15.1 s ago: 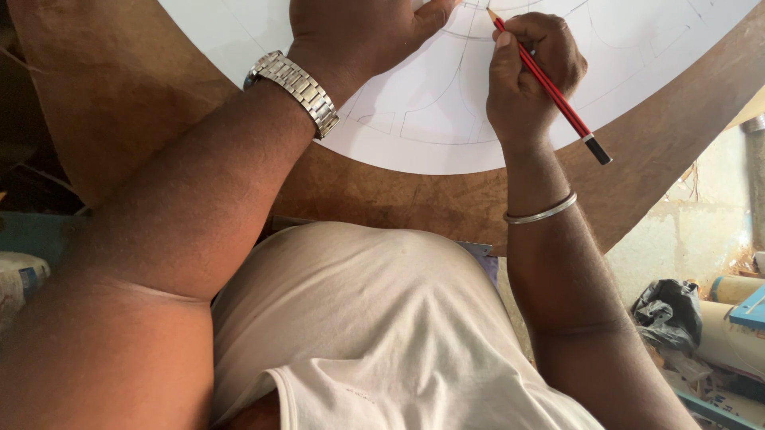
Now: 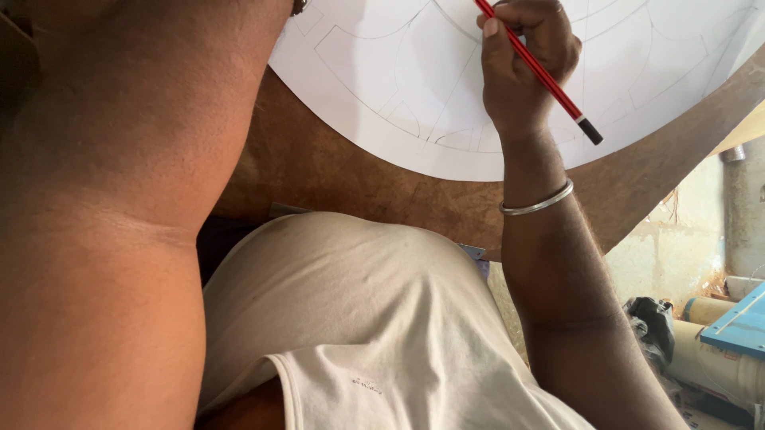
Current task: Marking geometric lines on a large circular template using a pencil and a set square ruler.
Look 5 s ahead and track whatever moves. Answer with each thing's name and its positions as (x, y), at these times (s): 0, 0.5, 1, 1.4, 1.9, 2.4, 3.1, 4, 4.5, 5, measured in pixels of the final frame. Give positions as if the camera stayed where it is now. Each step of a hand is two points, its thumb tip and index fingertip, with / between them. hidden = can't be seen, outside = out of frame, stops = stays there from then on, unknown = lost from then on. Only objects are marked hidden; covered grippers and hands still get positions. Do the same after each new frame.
red pencil: (534, 64) (540, 101) (571, 165) (572, 168) (560, 150) (554, 143) (553, 136) stops
right hand: (497, 14)/(500, 17) (522, 53)/(518, 38) (528, 158)/(591, 116) (526, 171)/(590, 121) (517, 150)/(586, 95) (512, 141)/(580, 89) (514, 128)/(590, 80) (523, 116)/(581, 81) stops

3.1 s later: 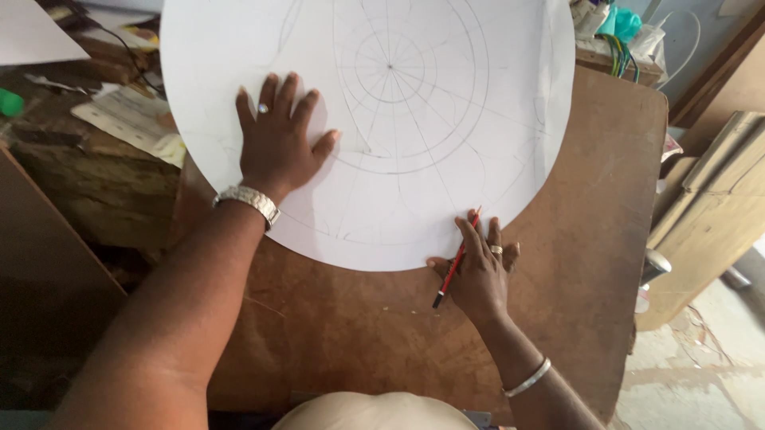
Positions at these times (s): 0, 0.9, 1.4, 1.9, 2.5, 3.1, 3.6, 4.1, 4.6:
red pencil: (457, 259) (455, 261) (454, 259) (456, 258) (470, 292) (465, 285) (449, 224) (447, 231) (444, 230)
translucent curved set square template: (308, 76) (308, 94) (307, 95) (315, 98) (324, 137) (332, 149) (337, 160) (335, 163) (335, 166)
left hand: (334, 135)/(311, 92) (329, 167)/(312, 119) (328, 170)/(311, 122) (333, 171)/(318, 123) (356, 191)/(339, 140) (366, 197)/(357, 150) (371, 203)/(360, 160) (373, 203)/(355, 162) (381, 204)/(351, 158)
right hand: (428, 261)/(462, 220) (433, 252)/(459, 222) (435, 250)/(458, 221) (435, 249)/(460, 222) (447, 281)/(471, 256) (446, 268)/(454, 253) (420, 206)/(417, 201) (412, 209)/(414, 207) (409, 206)/(412, 205)

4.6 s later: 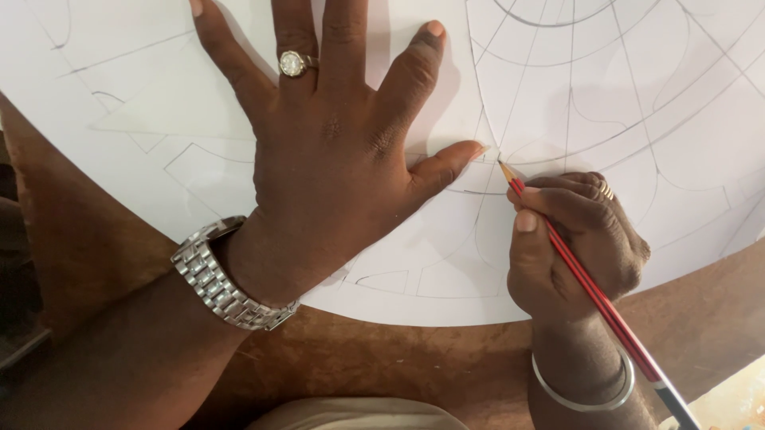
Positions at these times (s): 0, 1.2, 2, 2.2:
red pencil: (594, 291) (603, 269) (588, 284) (589, 287)
left hand: (463, 161)/(424, 30) (456, 162)/(418, 37) (453, 165)/(415, 43) (457, 166)/(416, 44)
right hand: (526, 194)/(531, 191) (516, 179)/(524, 178) (507, 188)/(519, 186) (509, 190)/(519, 189)

